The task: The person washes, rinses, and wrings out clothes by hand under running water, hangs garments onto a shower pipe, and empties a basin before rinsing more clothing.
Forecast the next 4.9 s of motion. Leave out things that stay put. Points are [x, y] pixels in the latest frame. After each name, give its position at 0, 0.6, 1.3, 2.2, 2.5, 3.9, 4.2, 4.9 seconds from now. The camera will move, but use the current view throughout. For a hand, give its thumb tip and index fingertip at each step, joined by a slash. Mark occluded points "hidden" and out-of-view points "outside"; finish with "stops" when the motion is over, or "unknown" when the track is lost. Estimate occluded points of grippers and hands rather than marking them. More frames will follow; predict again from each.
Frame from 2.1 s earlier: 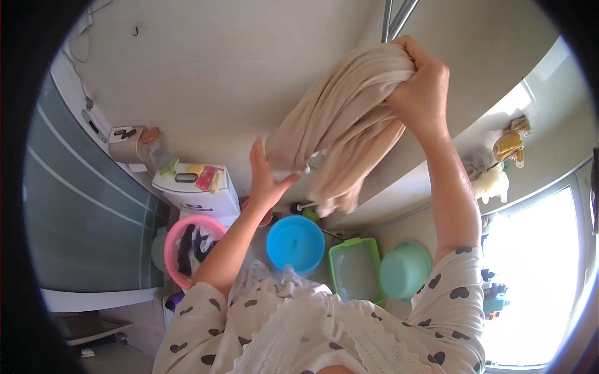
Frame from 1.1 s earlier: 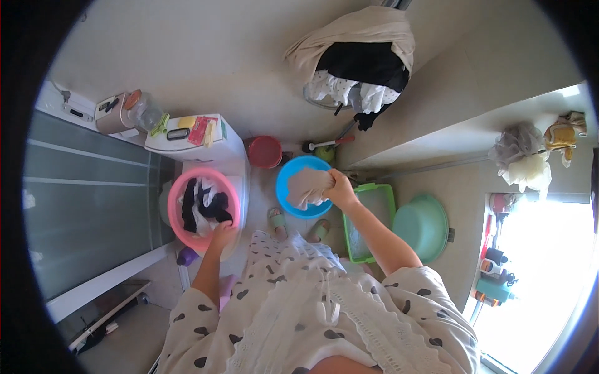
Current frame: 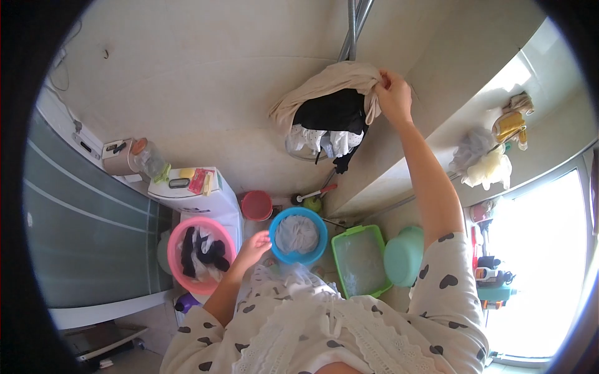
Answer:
small beige garment: [328, 84] [311, 204] [299, 234] [299, 234] [299, 234] [299, 234] hidden hidden
black garment: [332, 111] [332, 111] [332, 111] [342, 155] [338, 176] [286, 230] stops
white dotted garment: [305, 139] [305, 139] [305, 139] [305, 139] [305, 139] [324, 151] [331, 192] [287, 256]
white garment with black trim: [343, 142] [343, 142] [343, 142] [343, 142] [343, 142] [329, 119] [309, 183] [285, 220]
small white camisole: hidden hidden hidden [285, 122] [285, 122] [285, 122] [285, 122] [322, 105]
left hand: [270, 245]/[267, 232] [294, 211]/[308, 199] [255, 254]/[255, 253] [298, 129]/[317, 126] [291, 121]/[321, 118] [301, 126]/[322, 129] [279, 185]/[303, 180] [274, 223]/[283, 218]
right hand: [374, 89]/[377, 76] [336, 205]/[330, 187] [350, 130]/[369, 101] [366, 134]/[368, 117] [368, 178]/[367, 158] [340, 135]/[338, 131] [321, 230]/[316, 219] [341, 105]/[346, 93]

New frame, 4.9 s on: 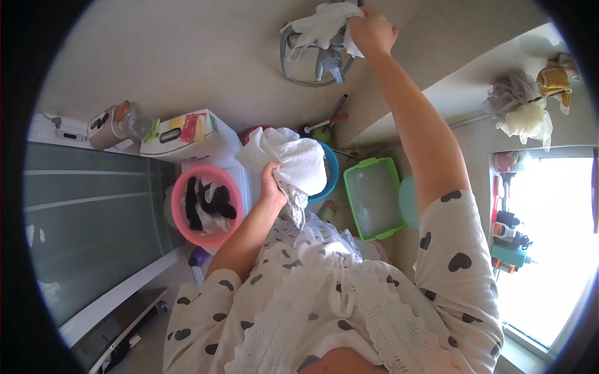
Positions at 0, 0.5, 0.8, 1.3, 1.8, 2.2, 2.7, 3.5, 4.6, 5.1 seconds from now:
white dotted garment: [294, 202] [300, 193] [313, 181] [318, 180] [304, 172] hidden hidden hidden hidden hidden
white garment with black trim: [288, 161] [291, 165] [295, 165] [299, 165] [302, 159] [285, 130] stops
small white camisole: [328, 24] [393, 158] [397, 216] [392, 229] [385, 224] [344, 180] [316, 144] [321, 115] [317, 111] [309, 115]
chrome faucet lever: [329, 64] [329, 64] [329, 64] [329, 64] [329, 64] [329, 64] [329, 64] [333, 69] [349, 68] [349, 68]
left hand: [278, 163]/[288, 156] [292, 164]/[305, 160] [298, 162]/[309, 158] [310, 167]/[319, 165] [311, 178]/[307, 180] [330, 153]/[342, 165] [306, 123]/[315, 123] [301, 101]/[313, 99] [297, 121]/[304, 130] [302, 108]/[313, 109]
right hand: [352, 24]/[358, 11] [429, 163]/[428, 139] [407, 222]/[412, 210] [403, 235]/[408, 228] [395, 231]/[401, 222] [340, 189]/[347, 174] [346, 66]/[351, 58] [344, 73]/[337, 83] [322, 103]/[319, 97] [304, 109]/[311, 107]

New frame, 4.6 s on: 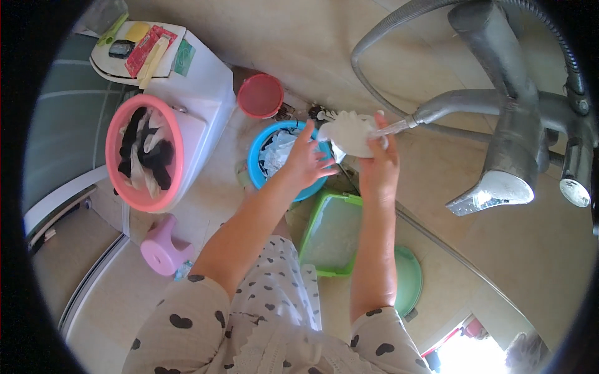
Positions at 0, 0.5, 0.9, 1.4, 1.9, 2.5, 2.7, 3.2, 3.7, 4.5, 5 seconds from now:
small white camisole: [352, 133] [336, 123] [327, 121] [350, 149] [327, 152] [352, 133] [343, 130] [355, 141] [318, 129] [350, 137] [338, 137]
left hand: [314, 122]/[314, 132] [335, 111]/[349, 125] [330, 116]/[349, 131] [347, 128]/[361, 133] [306, 103]/[339, 114] [347, 124]/[359, 120] [324, 121]/[326, 113] [346, 111]/[367, 123] [325, 119]/[335, 125] [339, 158]/[347, 121] [327, 128]/[347, 127]
right hand: [371, 137]/[374, 120] [338, 117]/[348, 122] [314, 142]/[324, 148] [372, 129]/[374, 124] [318, 165]/[328, 156] [352, 111]/[358, 113] [362, 119]/[360, 110] [363, 119]/[364, 118] [321, 128]/[331, 126] [352, 140]/[358, 123] [352, 162]/[350, 150]

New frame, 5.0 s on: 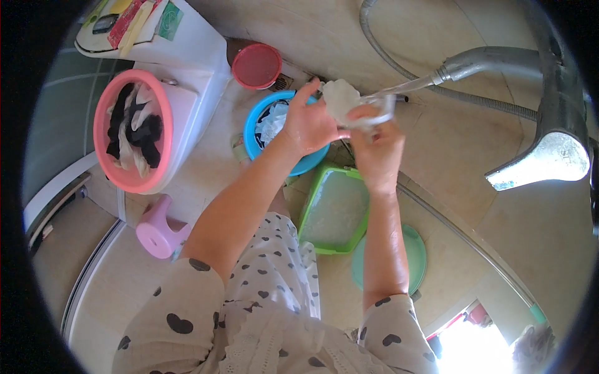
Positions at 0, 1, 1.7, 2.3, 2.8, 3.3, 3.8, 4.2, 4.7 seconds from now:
small white camisole: [346, 101] [378, 122] [370, 110] [362, 99] [363, 105] [352, 106] [376, 164] [335, 158] hidden
left hand: [335, 91]/[356, 91] [369, 90]/[402, 101] [363, 150]/[368, 133] [330, 65]/[369, 82] [368, 97]/[361, 98] [365, 120]/[366, 122] [358, 170]/[386, 179] [338, 191]/[334, 182] [322, 170]/[316, 165]
right hand: [363, 129]/[361, 115] [419, 112]/[406, 99] [366, 77]/[371, 101] [347, 93]/[367, 95] [373, 69]/[372, 97] [391, 78]/[364, 78] [387, 137]/[371, 106] [342, 141]/[337, 138] [337, 138]/[330, 139]

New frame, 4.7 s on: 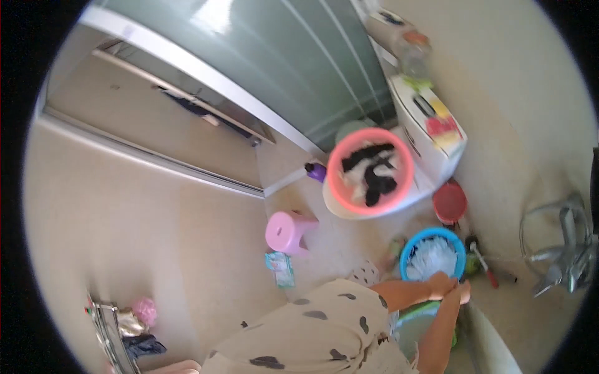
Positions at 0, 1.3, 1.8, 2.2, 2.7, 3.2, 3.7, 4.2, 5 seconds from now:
white garment with black trim: [432, 258] [432, 258] [432, 258] [432, 258] [432, 258] [432, 258] [437, 256] [440, 258] [438, 271]
small white camisole: hidden [472, 287] [507, 305] [561, 287] hidden hidden hidden hidden hidden
left hand: [451, 290]/[448, 285] [456, 258]/[464, 256] [464, 299]/[499, 261] [533, 283]/[567, 223] [540, 242]/[552, 219] [395, 271]/[397, 263] [396, 288]/[397, 286] [401, 282]/[401, 281] [430, 283]/[441, 281]
right hand: [465, 280]/[461, 279] [493, 319]/[509, 303] [493, 332]/[506, 311] unknown

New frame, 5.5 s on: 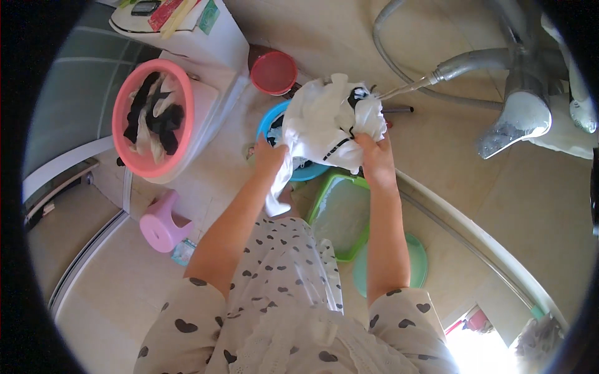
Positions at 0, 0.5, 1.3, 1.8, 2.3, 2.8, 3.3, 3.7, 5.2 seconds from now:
white garment with black trim: [329, 122] [357, 124] [357, 114] [346, 108] [372, 84] [385, 101] [380, 106] [376, 104] [382, 103]
left hand: [289, 153]/[279, 139] [355, 127]/[356, 104] [347, 108]/[355, 87] [326, 103]/[350, 85] [368, 50]/[390, 60] [397, 82]/[404, 90] [342, 70]/[355, 82] [375, 94]/[384, 93] [341, 70]/[350, 84]
right hand: [359, 134]/[362, 115] [380, 131]/[379, 103] [375, 144]/[376, 118] [396, 117]/[391, 104] [371, 92]/[387, 72] [411, 79]/[401, 85] [418, 83]/[412, 91] [396, 94]/[399, 90] [394, 119]/[401, 95]

